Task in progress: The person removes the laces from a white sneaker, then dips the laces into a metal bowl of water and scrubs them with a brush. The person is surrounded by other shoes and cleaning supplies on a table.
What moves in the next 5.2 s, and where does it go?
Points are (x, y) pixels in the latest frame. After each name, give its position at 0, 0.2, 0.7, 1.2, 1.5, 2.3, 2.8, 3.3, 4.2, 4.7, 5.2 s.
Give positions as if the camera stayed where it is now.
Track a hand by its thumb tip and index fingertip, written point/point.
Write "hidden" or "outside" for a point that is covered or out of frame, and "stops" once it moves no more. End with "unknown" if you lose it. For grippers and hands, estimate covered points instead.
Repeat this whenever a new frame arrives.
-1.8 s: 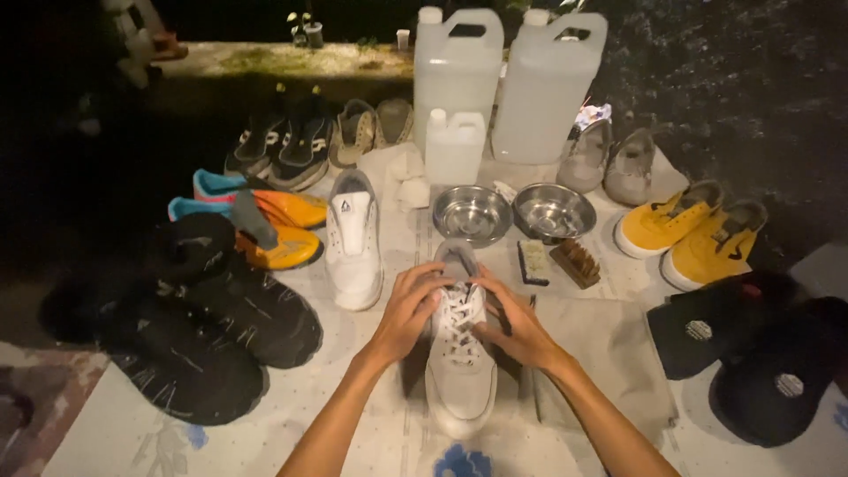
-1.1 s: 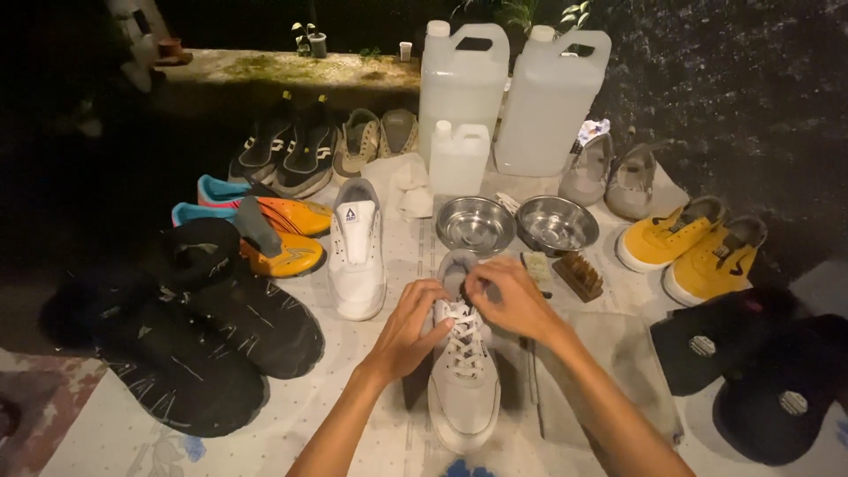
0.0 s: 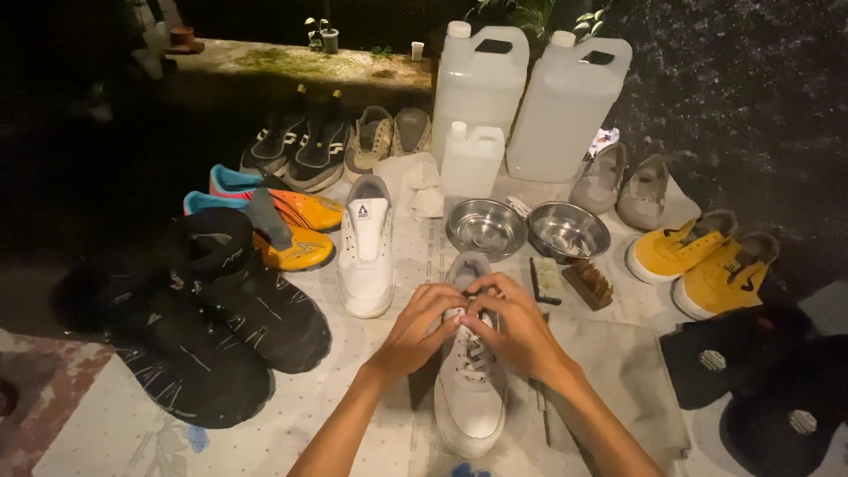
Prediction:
white shoelace: (470, 342) (471, 339) (471, 333) (468, 314) (458, 301) (461, 297) (465, 302) (465, 321) (475, 338) (484, 345) (473, 346)
left hand: (461, 316)/(468, 312) (458, 305)/(467, 316) (474, 300)/(477, 303) (443, 247)/(445, 252) (408, 232)/(409, 224) (445, 207)/(438, 199) (455, 209)/(447, 207) (419, 247)/(420, 244) (458, 305)/(460, 309) stops
right hand: (462, 325)/(469, 320) (469, 321)/(475, 321) (470, 325)/(478, 324) (463, 329)/(475, 327) (462, 326)/(476, 328) (468, 361)/(466, 355) (459, 327)/(462, 332) (474, 337)/(492, 341) (472, 329)/(469, 320) (506, 352)/(497, 338) (463, 336)/(468, 341)

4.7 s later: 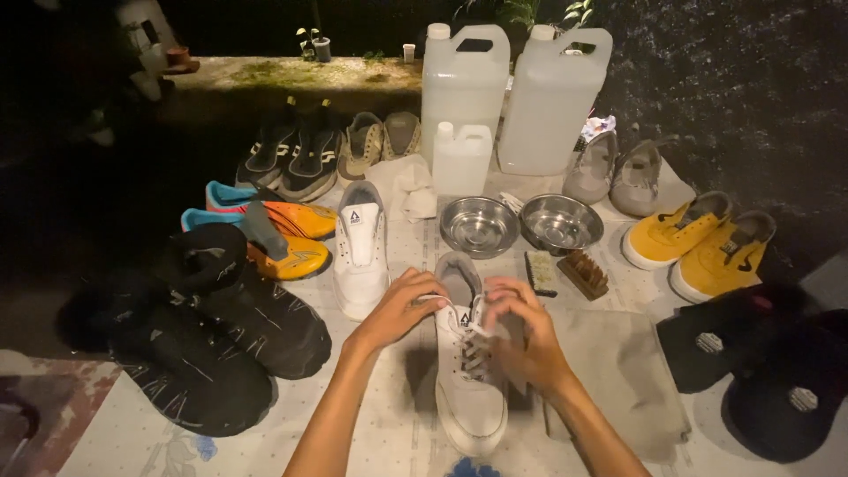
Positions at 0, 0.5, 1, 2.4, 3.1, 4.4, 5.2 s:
white shoelace: (476, 341) (465, 341) (478, 344) (486, 351) (463, 349) (467, 357) (469, 362)
left hand: (447, 303)/(450, 305) (444, 303)/(447, 306) (442, 304)/(448, 305) (449, 313)/(454, 315) (448, 311)/(450, 315) (469, 310)/(452, 317) (472, 313)/(476, 308)
right hand: (499, 346)/(488, 332) (455, 333)/(460, 337) (504, 372)/(511, 370) (532, 372)/(528, 357) (431, 391)/(442, 400) (469, 321)/(469, 328) (473, 319)/(481, 328)

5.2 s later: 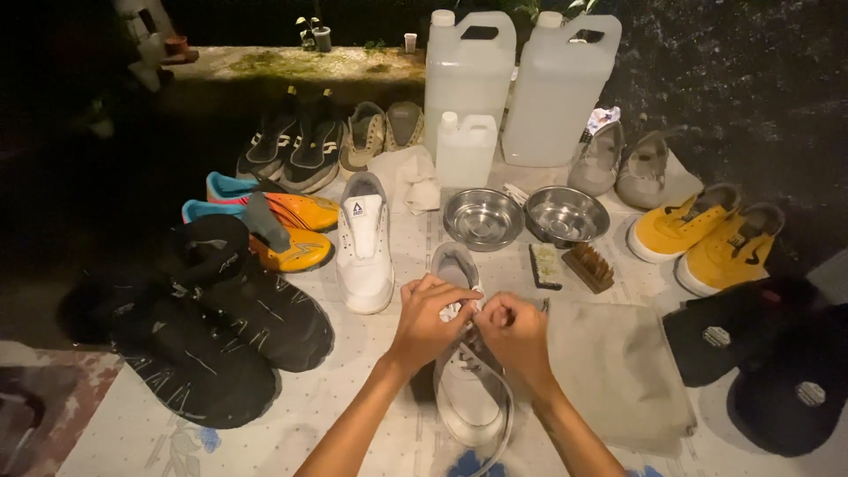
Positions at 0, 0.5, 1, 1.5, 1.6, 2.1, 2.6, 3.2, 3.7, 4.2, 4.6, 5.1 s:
white sneaker: (469, 355) (469, 355) (469, 356) (470, 358) (471, 358) (460, 361) (458, 361) (454, 361) (463, 359) (474, 369) stops
white shoelace: (474, 355) (474, 355) (476, 356) (469, 345) (469, 345) (466, 336) (464, 354) (460, 323) (456, 319) (468, 349) stops
left hand: (477, 306)/(481, 301) (477, 305)/(481, 299) (474, 303)/(480, 294) (491, 314)/(479, 300) (486, 317)/(493, 281) (481, 305)/(481, 294) (468, 309)/(465, 318) (546, 282)/(529, 281) (393, 185)/(408, 174) (467, 306)/(483, 304) (478, 319)/(480, 319) (477, 322)/(482, 321)
right hand: (478, 313)/(487, 321) (476, 311)/(482, 319) (482, 320)/(491, 343) (486, 330)/(502, 347) (491, 335)/(501, 348) (465, 336)/(478, 346) (446, 377)/(474, 329) (430, 405)/(472, 327) (442, 403)/(486, 331) (477, 328)/(484, 322) (495, 328)/(495, 331) (484, 326)/(490, 348)

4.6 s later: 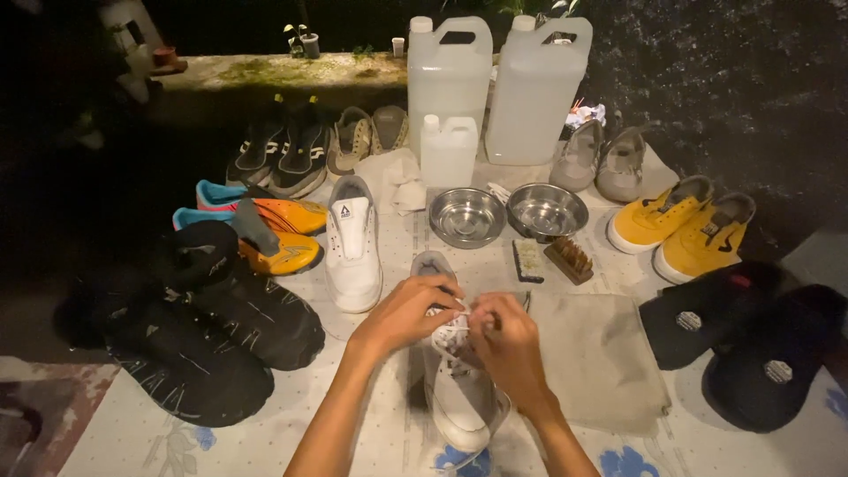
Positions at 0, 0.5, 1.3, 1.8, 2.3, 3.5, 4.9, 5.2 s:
white sneaker: (458, 360) (456, 360) (454, 361) (455, 361) (454, 360) (448, 351) stops
white shoelace: (457, 335) (455, 340) (457, 337) (468, 337) (481, 351) (459, 325) (444, 330) (445, 332)
left hand: (459, 310)/(462, 311) (458, 313)/(463, 312) (457, 312)/(463, 310) (456, 313)/(462, 312) (456, 315)/(459, 313) (449, 346)/(441, 295) (433, 332)/(435, 314) (430, 323)/(434, 312)
right hand: (474, 317)/(474, 321) (463, 316)/(470, 336) (476, 313)/(476, 318) (490, 330)/(487, 297) (551, 306)/(550, 307) (476, 313)/(475, 313) (431, 319)/(443, 320) (437, 333)/(439, 332)

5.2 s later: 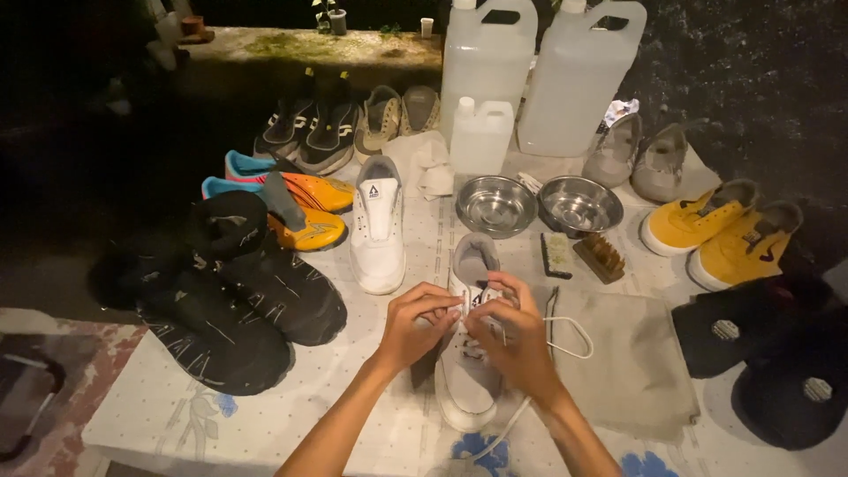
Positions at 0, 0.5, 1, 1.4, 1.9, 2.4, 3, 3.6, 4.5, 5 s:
white shoelace: (474, 323) (471, 323) (478, 328) (481, 323) (483, 323) (475, 332) (477, 333) (495, 338) (492, 328) (490, 330)
left hand: (459, 312)/(463, 302) (462, 315)/(464, 302) (465, 314)/(467, 295) (460, 309)/(462, 308) (466, 322)/(472, 320) (464, 330)/(466, 329) (440, 333)/(463, 303) (464, 308)/(468, 312) (473, 312)/(473, 315) (474, 311)/(472, 313)
right hand: (467, 324)/(469, 322) (469, 306)/(474, 307) (504, 324)/(494, 326) (504, 323)/(502, 322) (477, 335)/(469, 331) (499, 307)/(491, 294) (479, 318)/(472, 309) (530, 341)/(516, 326) (524, 326)/(519, 327) (528, 329)/(519, 330)

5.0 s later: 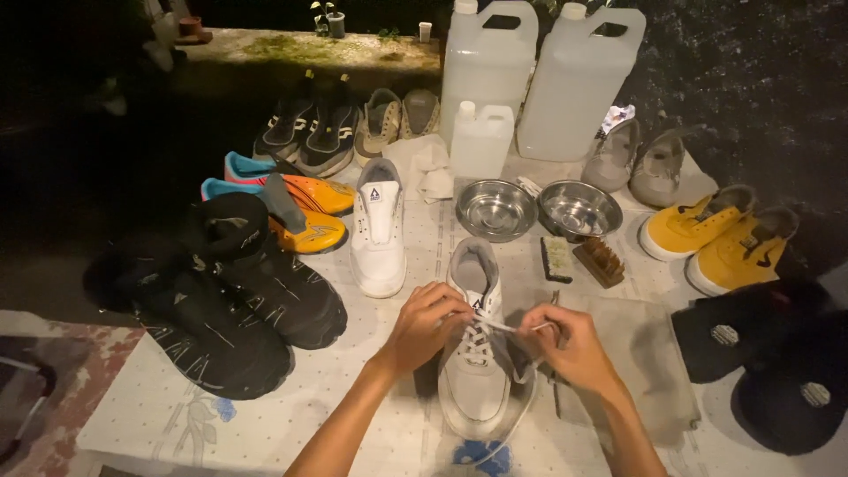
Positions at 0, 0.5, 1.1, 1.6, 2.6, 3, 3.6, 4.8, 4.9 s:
white shoelace: (490, 333) (488, 351) (476, 345) (478, 341) (483, 342) stops
left hand: (475, 313)/(473, 316) (451, 362)/(451, 363) (470, 328)/(489, 319) (468, 319)/(461, 342) (503, 316)/(495, 321) (505, 311)/(500, 316) (496, 313)/(493, 316) stops
right hand: (528, 332)/(519, 333) (541, 318)/(531, 359) (483, 362)/(462, 361) (484, 316)/(495, 327) (492, 329)/(496, 331) (498, 323)/(493, 327) (515, 315)/(525, 338) (496, 320)/(493, 344) (502, 322)/(494, 339)

